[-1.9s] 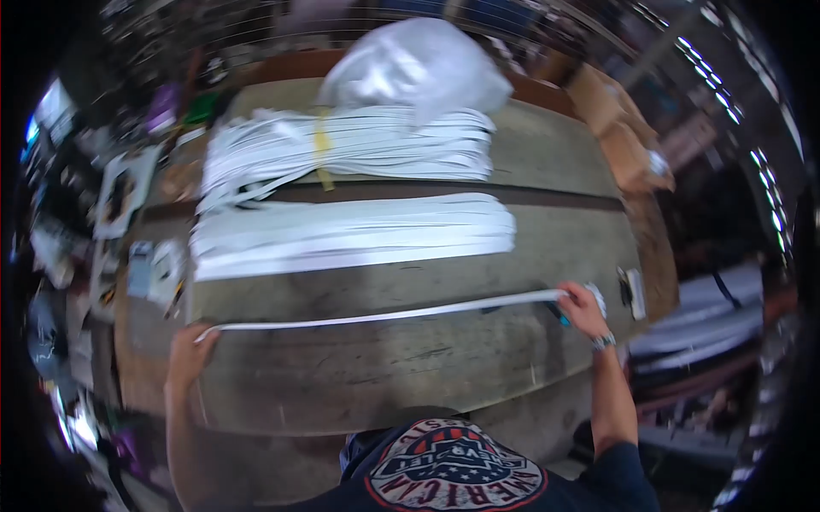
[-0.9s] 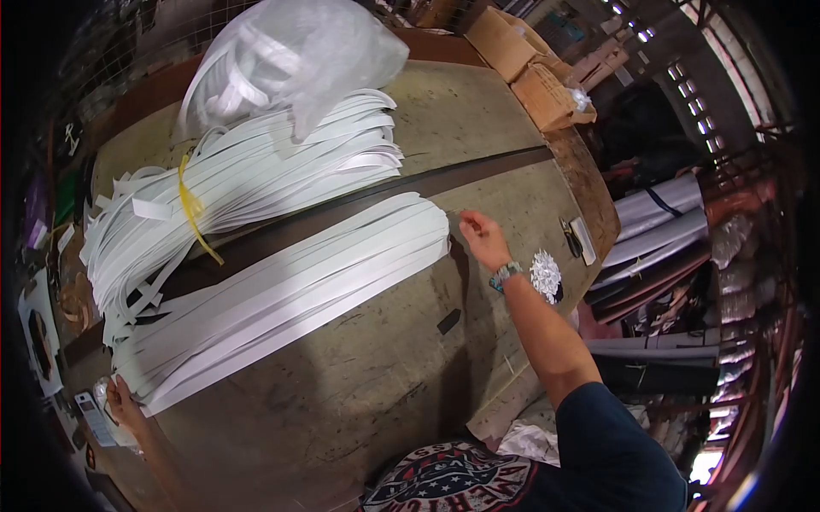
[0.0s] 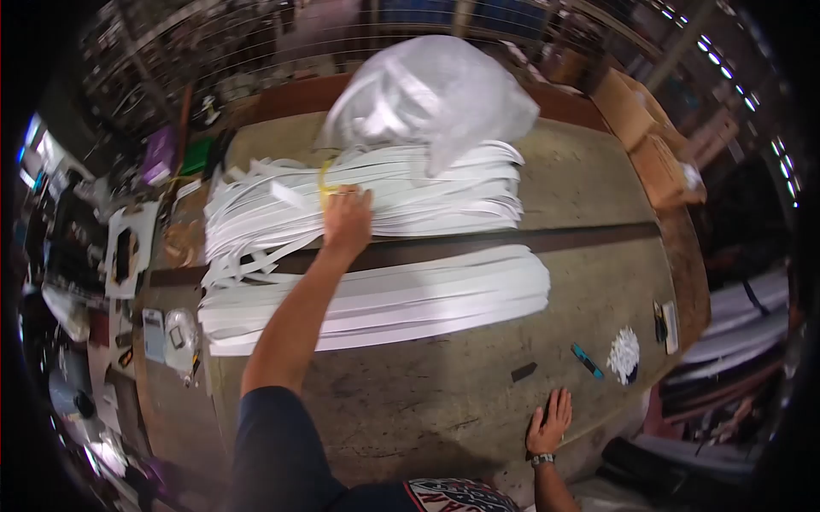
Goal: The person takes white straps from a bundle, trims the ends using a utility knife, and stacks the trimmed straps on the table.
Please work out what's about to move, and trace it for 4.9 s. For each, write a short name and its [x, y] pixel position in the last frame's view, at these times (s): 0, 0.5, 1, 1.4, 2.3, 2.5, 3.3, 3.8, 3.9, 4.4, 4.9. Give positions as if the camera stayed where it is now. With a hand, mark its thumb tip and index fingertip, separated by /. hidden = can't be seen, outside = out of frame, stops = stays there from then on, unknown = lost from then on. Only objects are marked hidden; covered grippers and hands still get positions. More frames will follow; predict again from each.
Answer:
white strap: hidden hidden hidden [482, 194] outside outside [416, 423] [426, 428] [422, 429] [385, 427] [356, 462]
left hand: [370, 213]/[367, 192] [361, 213]/[352, 198] [364, 206]/[360, 190] [492, 277]/[464, 195] outside outside [220, 419]/[207, 408] [280, 430]/[267, 412] [279, 434]/[269, 418] [480, 458]/[474, 451] [368, 492]/[392, 490]
right hand: [538, 410]/[555, 390] [540, 412]/[557, 393] [541, 409]/[558, 391] [543, 406]/[558, 389] outside [553, 487]/[551, 475] [538, 411]/[546, 393] [536, 408]/[545, 389] [539, 406]/[546, 389] [501, 425]/[505, 412] [492, 483]/[487, 460]

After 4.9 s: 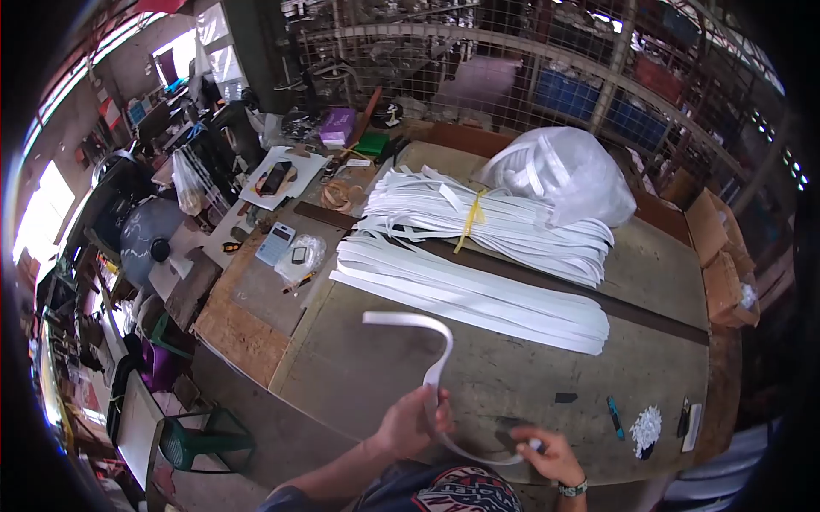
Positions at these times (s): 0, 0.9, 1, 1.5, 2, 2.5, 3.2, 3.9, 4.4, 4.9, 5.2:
white strap: [433, 375] [449, 390] [442, 382] [439, 356] [432, 360] [483, 375] [514, 386] [527, 395] [536, 402] stops
teal utility knife: [615, 417] [615, 417] [615, 417] [615, 417] [615, 417] [615, 417] [614, 411] [651, 444] [594, 451] [586, 447] [586, 447]
small black pointed template: [565, 398] [565, 398] [565, 398] [565, 398] [565, 398] [565, 398] [586, 378] [592, 406] [596, 424] stops
left hand: [434, 396]/[454, 402] [356, 357]/[351, 351] [352, 346]/[346, 338] [339, 335]/[332, 314] [331, 347]/[317, 322] [346, 349]/[338, 326] [578, 385]/[581, 374] unknown
right hand: [519, 450]/[523, 430] [577, 428]/[581, 421] [568, 422]/[573, 415] [570, 402]/[575, 398] [567, 412]/[571, 398] [581, 420]/[590, 406] [618, 423]/[623, 417] [642, 448]/[639, 448] [595, 455]/[601, 436] [587, 453]/[595, 433] unknown

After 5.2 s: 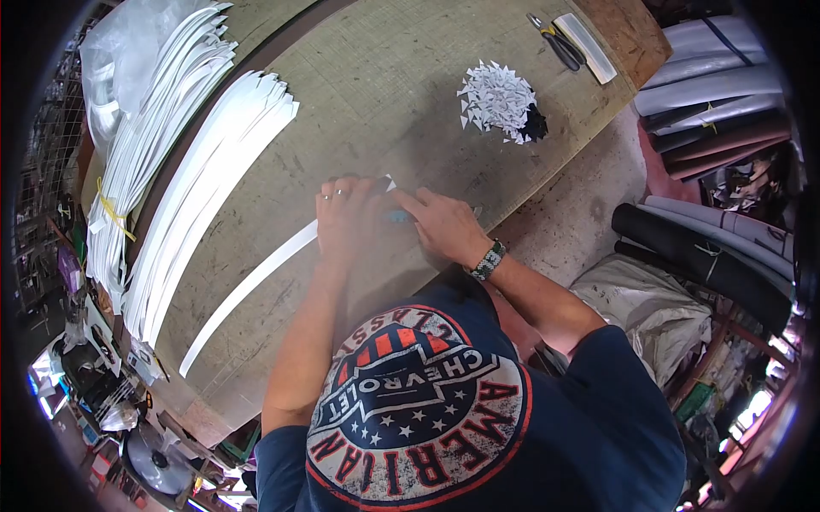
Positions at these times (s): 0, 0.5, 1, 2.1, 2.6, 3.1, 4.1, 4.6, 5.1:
teal utility knife: [408, 215] [405, 215] [397, 209] [464, 139] [452, 178] [432, 185] [427, 186] [489, 147] [467, 228]
left hand: [375, 198]/[372, 181] [375, 198]/[372, 181] [374, 200]/[369, 182] [394, 207]/[383, 181] [398, 208]/[384, 183] [400, 207]/[385, 182] [405, 208]/[385, 181] [400, 209]/[384, 182] [366, 198]/[384, 184]

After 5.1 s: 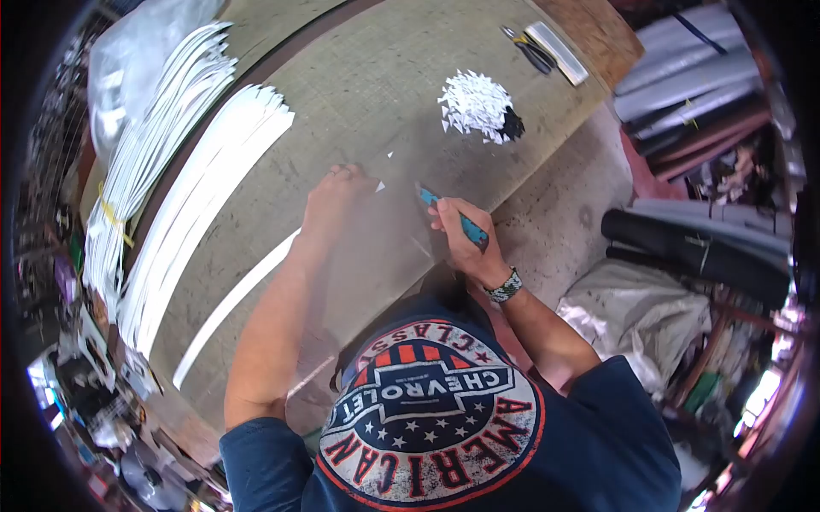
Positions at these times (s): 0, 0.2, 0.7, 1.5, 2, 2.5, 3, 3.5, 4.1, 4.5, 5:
white strap: [260, 270] [216, 315] [288, 255] [272, 271] [268, 269] [268, 269] [270, 268] [242, 319] [246, 272] [246, 272] [225, 303]
teal utility knife: [452, 216] [432, 236] [389, 233] [385, 232] [388, 221] [379, 233] [370, 244] [454, 246] [634, 274] [634, 216] [427, 158]
small black pointed template: [370, 186] [372, 185] [373, 185] hidden hidden hidden hidden hidden [329, 197] stops
left hand: [357, 196]/[373, 183] [361, 193]/[373, 186] [360, 190]/[371, 179] [360, 190]/[372, 181] [361, 189]/[373, 182] [360, 190]/[372, 183] [361, 190]/[374, 183] [328, 210]/[338, 185] [446, 162]/[413, 126] [482, 110]/[452, 78] [318, 228]/[302, 216]
right hand: [442, 203]/[435, 210] [418, 221]/[412, 222] [382, 212]/[381, 207] [372, 211]/[375, 210] [375, 202]/[375, 202] [369, 211]/[371, 210] [367, 219]/[371, 218] [446, 230]/[433, 229] [652, 265]/[641, 252] [631, 205]/[629, 221] [440, 169]/[427, 146]

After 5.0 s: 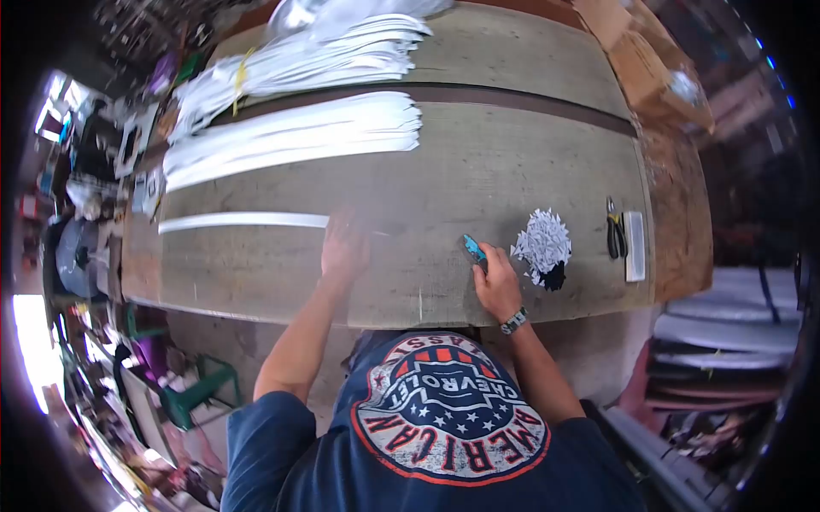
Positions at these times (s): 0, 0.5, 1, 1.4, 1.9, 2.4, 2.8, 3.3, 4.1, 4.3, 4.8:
white strap: [263, 219] [266, 223] [229, 220] [245, 194] [266, 131] hidden hidden hidden hidden hidden hidden
white strap: hidden hidden hidden hidden hidden hidden hidden hidden [281, 71] [252, 52] [211, 248]
small black pointed template: [390, 226] [387, 229] [419, 224] stops
left hand: [367, 234]/[364, 217] [370, 238]/[363, 225] [363, 247]/[360, 236] [198, 210]/[199, 206] [163, 168]/[157, 175] [165, 172]/[167, 174] [191, 127]/[192, 128] [271, 70]/[270, 64] [264, 70]/[258, 68] [223, 52]/[219, 55] [132, 241]/[132, 236]
right hand: [479, 268]/[483, 246] [394, 242]/[396, 225] [371, 243]/[375, 238] [412, 191]/[416, 196] [398, 108]/[406, 109] [274, 97]/[279, 88] [74, 202]/[83, 180] [188, 175]/[193, 134] [398, 405]/[399, 383] [384, 376]/[382, 361] [174, 271]/[175, 242]

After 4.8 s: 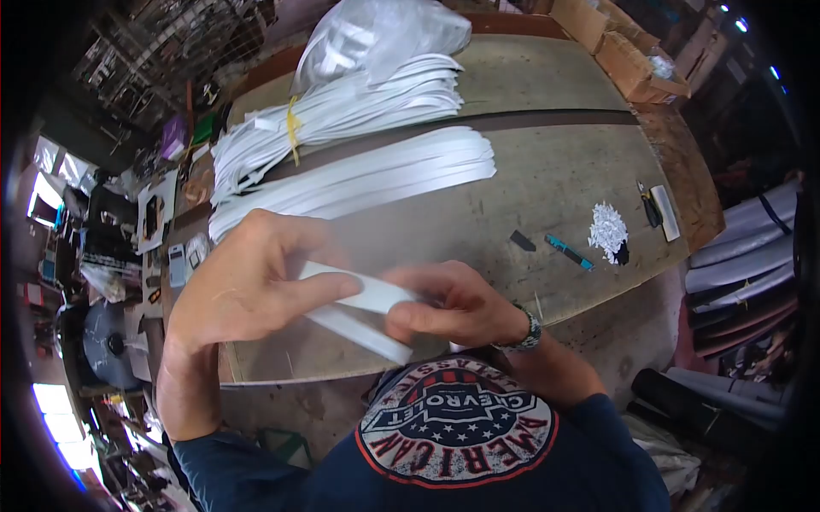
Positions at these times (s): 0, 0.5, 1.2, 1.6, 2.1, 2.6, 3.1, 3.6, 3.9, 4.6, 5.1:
white strap: [372, 294] [373, 311] [394, 317] [377, 340] [410, 301] [384, 256] [360, 263] [376, 256] [376, 256] [373, 255] [413, 265]
teal utility knife: [569, 252] [569, 252] [569, 252] [569, 252] [569, 252] [569, 252] [569, 252] [569, 252] [563, 247] [561, 253] [610, 250]
small black pointed template: [523, 241] [523, 241] [523, 241] [523, 241] [523, 241] [523, 241] [523, 241] [523, 241] [523, 241] [510, 233] [547, 239]
left hand: [346, 286]/[331, 283] [248, 304]/[236, 316] [264, 306]/[253, 320] [241, 298]/[247, 301] [370, 304]/[369, 307] [249, 288]/[243, 287] [246, 295]/[232, 283] [294, 291]/[277, 272] [498, 253]/[504, 235] [508, 241]/[508, 228] [543, 249]/[545, 233]
right hand: [403, 314]/[381, 283] [516, 288]/[522, 281] [535, 285]/[532, 265] [497, 311]/[495, 294] [509, 241]/[500, 260] [520, 221]/[518, 234] [505, 235]/[521, 230] [563, 247]/[569, 237] [574, 262]/[577, 247] [575, 261]/[574, 251] [603, 258]/[608, 253]

